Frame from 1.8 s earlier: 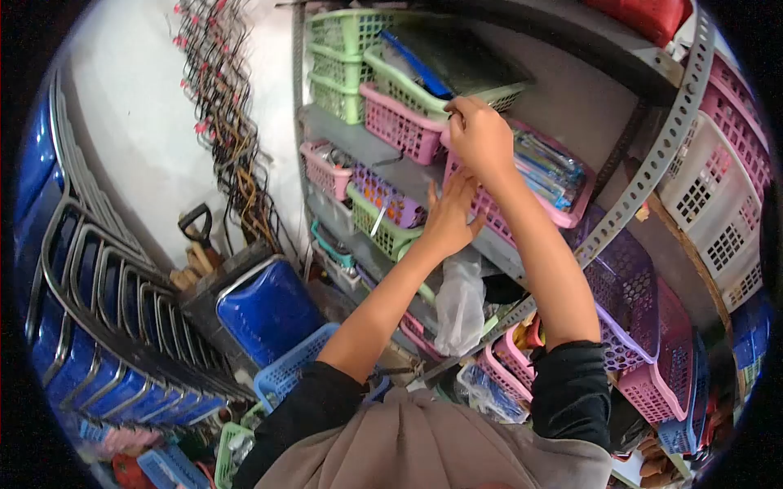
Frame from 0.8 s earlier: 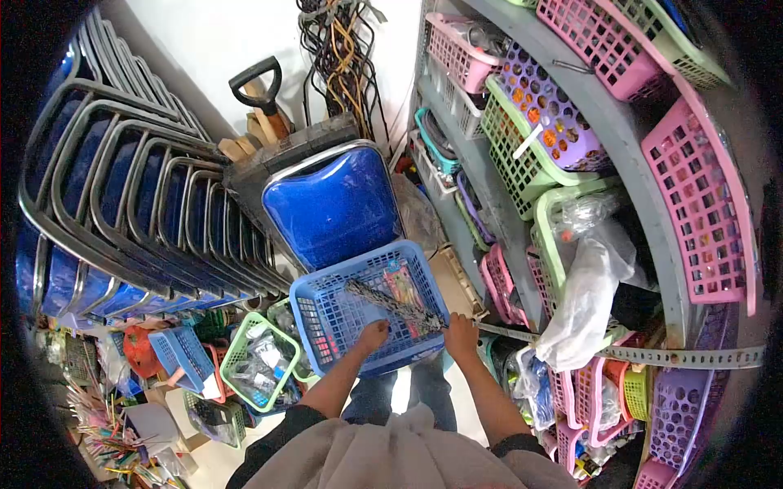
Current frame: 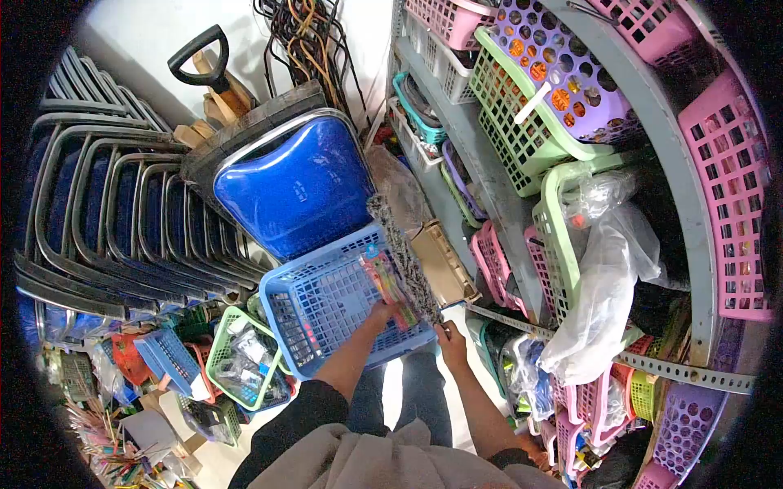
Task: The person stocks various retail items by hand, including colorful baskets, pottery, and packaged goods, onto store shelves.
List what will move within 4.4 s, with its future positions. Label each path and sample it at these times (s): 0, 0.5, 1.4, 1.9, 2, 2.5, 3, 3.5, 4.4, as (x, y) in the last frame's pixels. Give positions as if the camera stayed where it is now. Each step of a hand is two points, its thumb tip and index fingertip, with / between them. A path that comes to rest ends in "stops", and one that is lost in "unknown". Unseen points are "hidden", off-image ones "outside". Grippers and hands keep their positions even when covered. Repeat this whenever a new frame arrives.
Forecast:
gray fluffy duster: (406, 262) (406, 265) (460, 298) (457, 437) (567, 403) (551, 475) outside (555, 487) (490, 442)
bunch of colorful toothbrush packs: (388, 289) (364, 293) (354, 318) (455, 352) (463, 394) (543, 437) (516, 464) outside (440, 389)
left hand: (402, 304)/(396, 299) (367, 320)/(358, 310) (333, 388)/(340, 343) (411, 437)/(422, 402) (430, 473)/(448, 437) outside/(506, 479) outside outside (380, 461)/(437, 447)
right hand: (436, 327)/(440, 331) (436, 327)/(442, 331) (511, 407)/(531, 399) (532, 476)/(553, 463) (557, 467)/(571, 457) outside outside outside (527, 488)/(537, 471)

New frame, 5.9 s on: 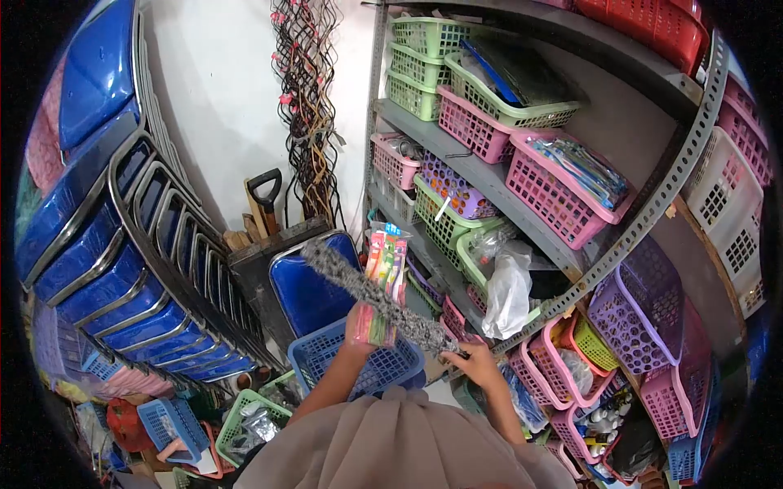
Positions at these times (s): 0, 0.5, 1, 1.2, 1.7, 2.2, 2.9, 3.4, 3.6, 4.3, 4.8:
gray fluffy duster: (382, 302) (436, 261) (425, 277) (411, 303) (401, 315) (417, 280) (381, 305) (369, 320) (355, 346) (333, 360) (367, 357)
bunch of colorful toothbrush packs: (382, 284) (379, 300) (395, 304) (399, 304) (397, 301) (378, 304) (382, 292) (371, 293) (368, 294) (332, 311) (294, 337)
left hand: (363, 288)/(387, 277) (370, 299)/(381, 295) (394, 317)/(399, 305) (392, 322)/(396, 308) (359, 301)/(393, 301) (346, 296)/(383, 294) (359, 285)/(389, 275) (351, 290)/(382, 282) (350, 294)/(377, 283) (317, 310)/(340, 297) (280, 338)/(296, 321)
right hand: (443, 357)/(457, 356) (471, 339)/(478, 351) (472, 342)/(488, 343) (472, 348)/(488, 349) (469, 359)/(487, 361) (465, 343)/(478, 348) (448, 352)/(458, 352) (440, 363)/(443, 358) (435, 370)/(440, 368) (414, 379)/(414, 373) (407, 366)/(424, 360)

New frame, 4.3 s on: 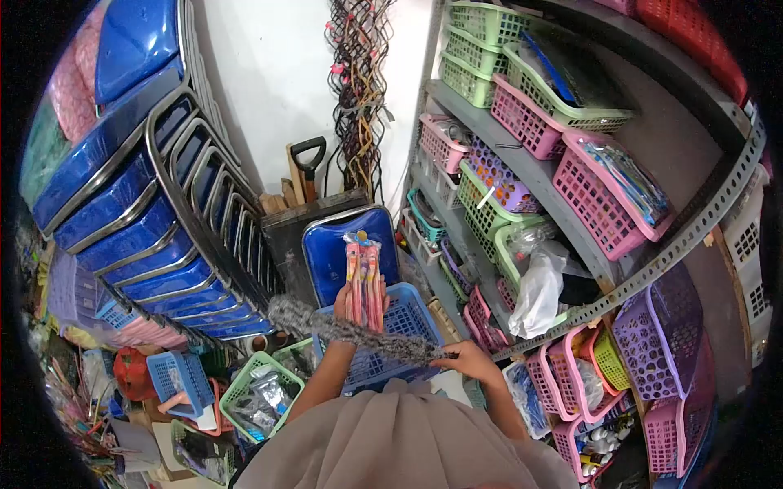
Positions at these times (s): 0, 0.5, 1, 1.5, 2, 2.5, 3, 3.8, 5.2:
gray fluffy duster: (357, 335) (390, 337) (394, 336) (401, 336) (408, 337) (417, 338) stops
bunch of colorful toothbrush packs: (363, 285) (321, 307) (326, 311) (416, 299) (513, 279) (560, 202) (638, 161) (625, 176) (631, 178)
left hand: (349, 282)/(373, 272) (306, 305)/(325, 290) (310, 309)/(333, 298) (409, 290)/(418, 279) (498, 307)/(504, 293) (543, 213)/(545, 198) (626, 140)/(631, 134) (624, 156)/(630, 154) (502, 241)/(506, 223)
right hand: (434, 365)/(435, 359) (427, 351)/(444, 348) (439, 353)/(440, 344) (426, 319)/(431, 301) (509, 315)/(519, 292) (577, 290)/(585, 272) (588, 271)/(604, 249) (584, 271)/(600, 248) (568, 262)/(572, 257)

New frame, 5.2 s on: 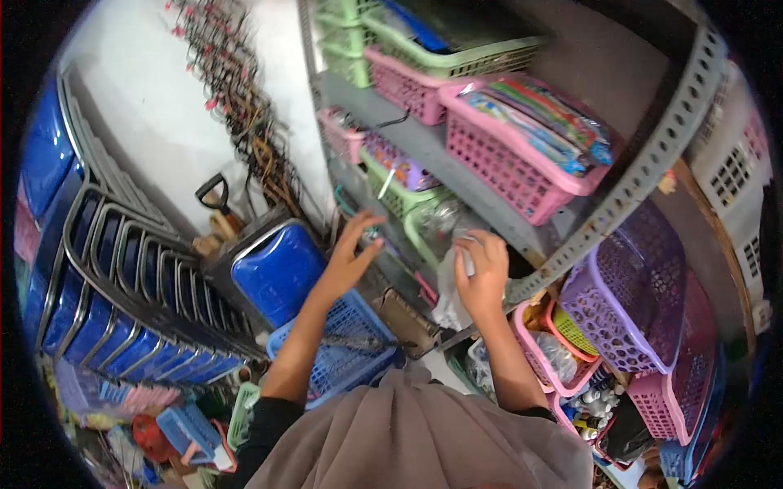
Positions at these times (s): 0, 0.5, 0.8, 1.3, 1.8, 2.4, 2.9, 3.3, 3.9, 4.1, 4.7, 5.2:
gray fluffy duster: (349, 344) (342, 336) (343, 337) (339, 335) (435, 344) (582, 471) outside hidden hidden hidden hidden hidden
left hand: (379, 244)/(380, 220) (347, 344)/(350, 344) (345, 351)/(349, 352) (344, 337)/(349, 339) (444, 382)/(450, 368) outside outside unknown
right hand: (463, 249)/(467, 243) (382, 347)/(386, 340) (387, 349)/(395, 338) (385, 369)/(395, 365) (440, 411)/(450, 397) outside outside outside unknown

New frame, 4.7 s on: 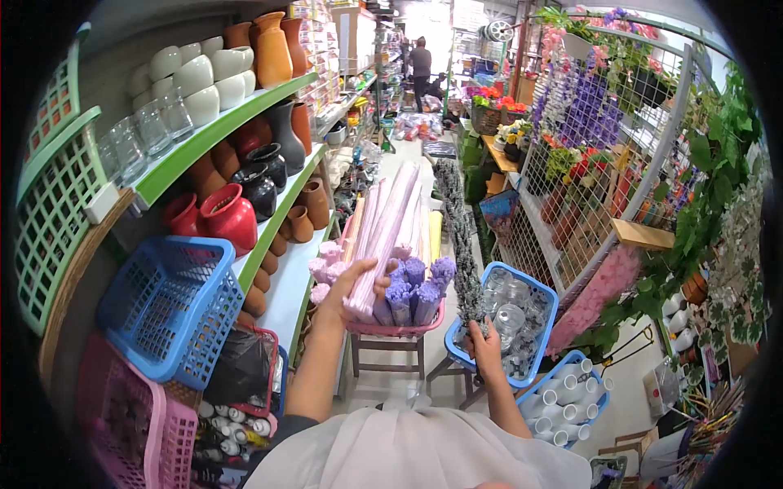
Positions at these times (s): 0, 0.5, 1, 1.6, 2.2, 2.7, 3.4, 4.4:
gray fluffy duster: (462, 251) (434, 315) (397, 419) (399, 408) (406, 394) (407, 392) (397, 376) (395, 385)
long pink wrapped bundle: (383, 238) (388, 360) (377, 378) (376, 385) (373, 396) (367, 393) (363, 369) (378, 376)
left hand: (371, 257)/(392, 261) (370, 366)/(392, 358) (364, 402)/(385, 403) (364, 404)/(387, 405) (358, 415)/(389, 419) (353, 410)/(382, 411) (351, 391)/(379, 395) (369, 400)/(386, 390)
right hand: (471, 324)/(470, 320) (482, 377)/(490, 363) (476, 422)/(478, 406) (479, 415)/(485, 401) (479, 420)/(479, 404) (477, 418)/(480, 403) (471, 403)/(475, 387) (468, 410)/(470, 394)

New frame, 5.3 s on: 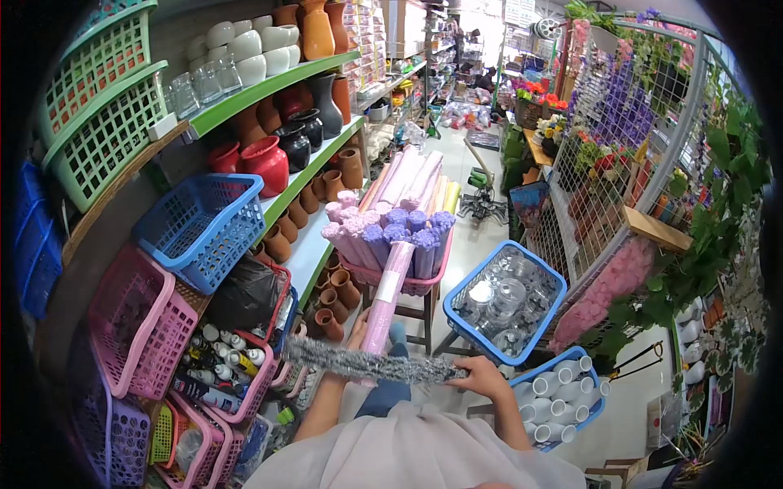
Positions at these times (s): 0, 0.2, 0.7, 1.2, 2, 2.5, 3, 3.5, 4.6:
gray fluffy duster: (373, 364) (422, 296) (506, 285) (492, 302) (470, 312) (470, 312) (470, 312) hidden hidden
long pink wrapped bundle: (384, 306) (398, 317) (439, 328) (438, 326) (381, 333) (232, 353) (108, 361) (77, 401) (98, 434)
left hand: (364, 324)/(374, 312) (375, 324)/(388, 314) (418, 333)/(428, 321) (420, 333)/(427, 318) (369, 354)/(366, 328) (259, 399)/(228, 369) (88, 435)/(79, 423) unknown
right hand: (448, 379)/(453, 365) (462, 364)/(470, 354) (506, 358)/(512, 358) (502, 347)/(513, 333) (413, 334)/(408, 332) (244, 381)/(236, 358) (104, 366)/(111, 357) (63, 397)/(74, 394) (104, 451)/(106, 438)

